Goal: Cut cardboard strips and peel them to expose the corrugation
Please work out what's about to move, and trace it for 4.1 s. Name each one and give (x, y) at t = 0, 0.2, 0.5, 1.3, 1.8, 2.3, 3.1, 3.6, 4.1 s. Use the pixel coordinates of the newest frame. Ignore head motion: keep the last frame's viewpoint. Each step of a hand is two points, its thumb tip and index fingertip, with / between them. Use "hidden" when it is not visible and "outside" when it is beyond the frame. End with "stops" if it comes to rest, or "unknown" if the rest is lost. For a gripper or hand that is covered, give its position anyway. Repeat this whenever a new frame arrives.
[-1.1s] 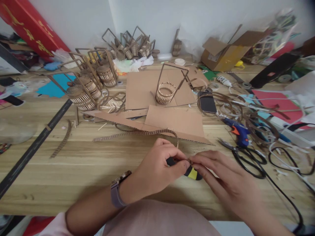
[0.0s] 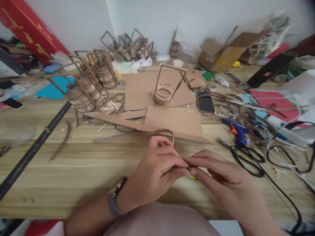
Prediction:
long corrugated cardboard strip: (147, 133) (146, 133) (147, 133) (147, 134) (141, 141) (137, 156) (135, 153) (134, 148) (130, 138)
left hand: (195, 169)/(191, 175) (188, 167)/(192, 171) (190, 164)/(190, 170) (187, 167)/(193, 170) (192, 171)/(194, 178) (190, 170)/(197, 179) (197, 169)/(190, 174) (194, 168)/(191, 170) (183, 162)/(180, 168)
right hand: (189, 168)/(183, 164) (193, 166)/(182, 160) (194, 169)/(186, 162) (194, 168)/(196, 173) (198, 171)/(195, 172) (203, 170)/(195, 173) (201, 177)/(187, 169) (192, 160)/(192, 163) (186, 164)/(180, 166)

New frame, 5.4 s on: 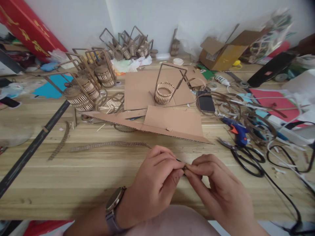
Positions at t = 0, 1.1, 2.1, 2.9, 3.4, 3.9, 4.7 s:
long corrugated cardboard strip: (129, 144) (127, 144) (126, 161) (126, 156) (127, 155) (130, 164) (128, 152)
left hand: (182, 171)/(188, 173) (184, 169)/(188, 168) (186, 166)/(184, 178) (189, 172)/(180, 176) (187, 167)/(184, 170) (195, 173)/(183, 176) (184, 173)/(182, 174)
right hand: (189, 169)/(189, 175) (189, 169)/(185, 164) (192, 172)/(179, 166) (195, 177)/(181, 170) (198, 178)/(178, 167) (184, 170)/(184, 169) (187, 170)/(181, 168)

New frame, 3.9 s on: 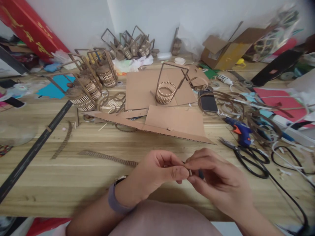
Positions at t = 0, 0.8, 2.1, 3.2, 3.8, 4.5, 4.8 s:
long corrugated cardboard strip: (131, 164) (129, 151) (127, 150) (125, 150) (126, 156) stops
left hand: (197, 173)/(184, 177) (185, 173)/(183, 174) (177, 169)/(179, 174) (176, 171)/(175, 182) (179, 172)/(178, 181) (177, 167)/(176, 175) (176, 168)/(172, 178)
right hand: (185, 170)/(185, 170) (188, 170)/(182, 168) (186, 171)/(176, 173) (187, 176)/(176, 174) (183, 171)/(177, 170) (180, 167)/(171, 164) (180, 169)/(174, 169)

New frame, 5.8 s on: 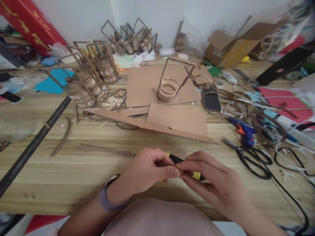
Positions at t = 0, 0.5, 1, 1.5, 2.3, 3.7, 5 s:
left hand: (186, 173)/(175, 176) (174, 170)/(175, 176) (179, 170)/(178, 176) (177, 170)/(175, 174) (182, 171)/(175, 180) (177, 170)/(176, 175) (182, 177)/(181, 180)
right hand: (183, 170)/(176, 168) (185, 174)/(171, 166) (186, 170)/(178, 170) (182, 172)/(171, 166) (184, 173)/(178, 170) (186, 179)/(170, 165) (186, 177)/(172, 172)

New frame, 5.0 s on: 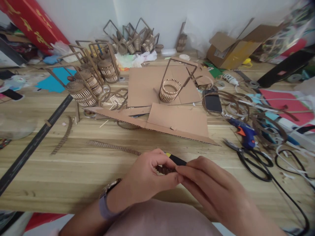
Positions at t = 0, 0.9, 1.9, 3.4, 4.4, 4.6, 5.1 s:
long corrugated cardboard strip: (132, 151) (133, 150) (133, 160) (132, 157) (127, 165) (125, 166) (133, 160)
left hand: (183, 177)/(182, 180) (181, 171)/(179, 175) (186, 176)/(182, 186) (179, 169)/(174, 182) (188, 174)/(179, 184) (186, 171)/(178, 184) (181, 173)/(178, 178)
right hand: (187, 178)/(173, 172) (189, 178)/(175, 167) (189, 178)/(179, 177) (189, 177)/(176, 170) (184, 176)/(182, 173) (185, 175)/(182, 174) (184, 176)/(175, 172)

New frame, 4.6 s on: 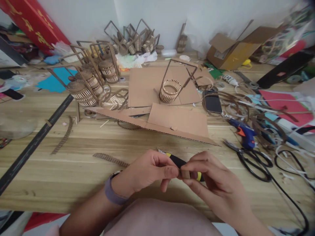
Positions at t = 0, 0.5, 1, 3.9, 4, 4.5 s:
long corrugated cardboard strip: (125, 165) (133, 159) (129, 167) (133, 153) (133, 153) (139, 158)
left hand: (186, 171)/(178, 183) (182, 173)/(178, 178) (188, 177)/(182, 181) (170, 158)/(166, 159) (171, 158)/(167, 161) (181, 166)/(177, 172)
right hand: (185, 174)/(183, 174) (184, 176)/(175, 172) (184, 173)/(175, 172) (178, 154)/(169, 153) (179, 155)/(171, 153) (187, 166)/(180, 163)

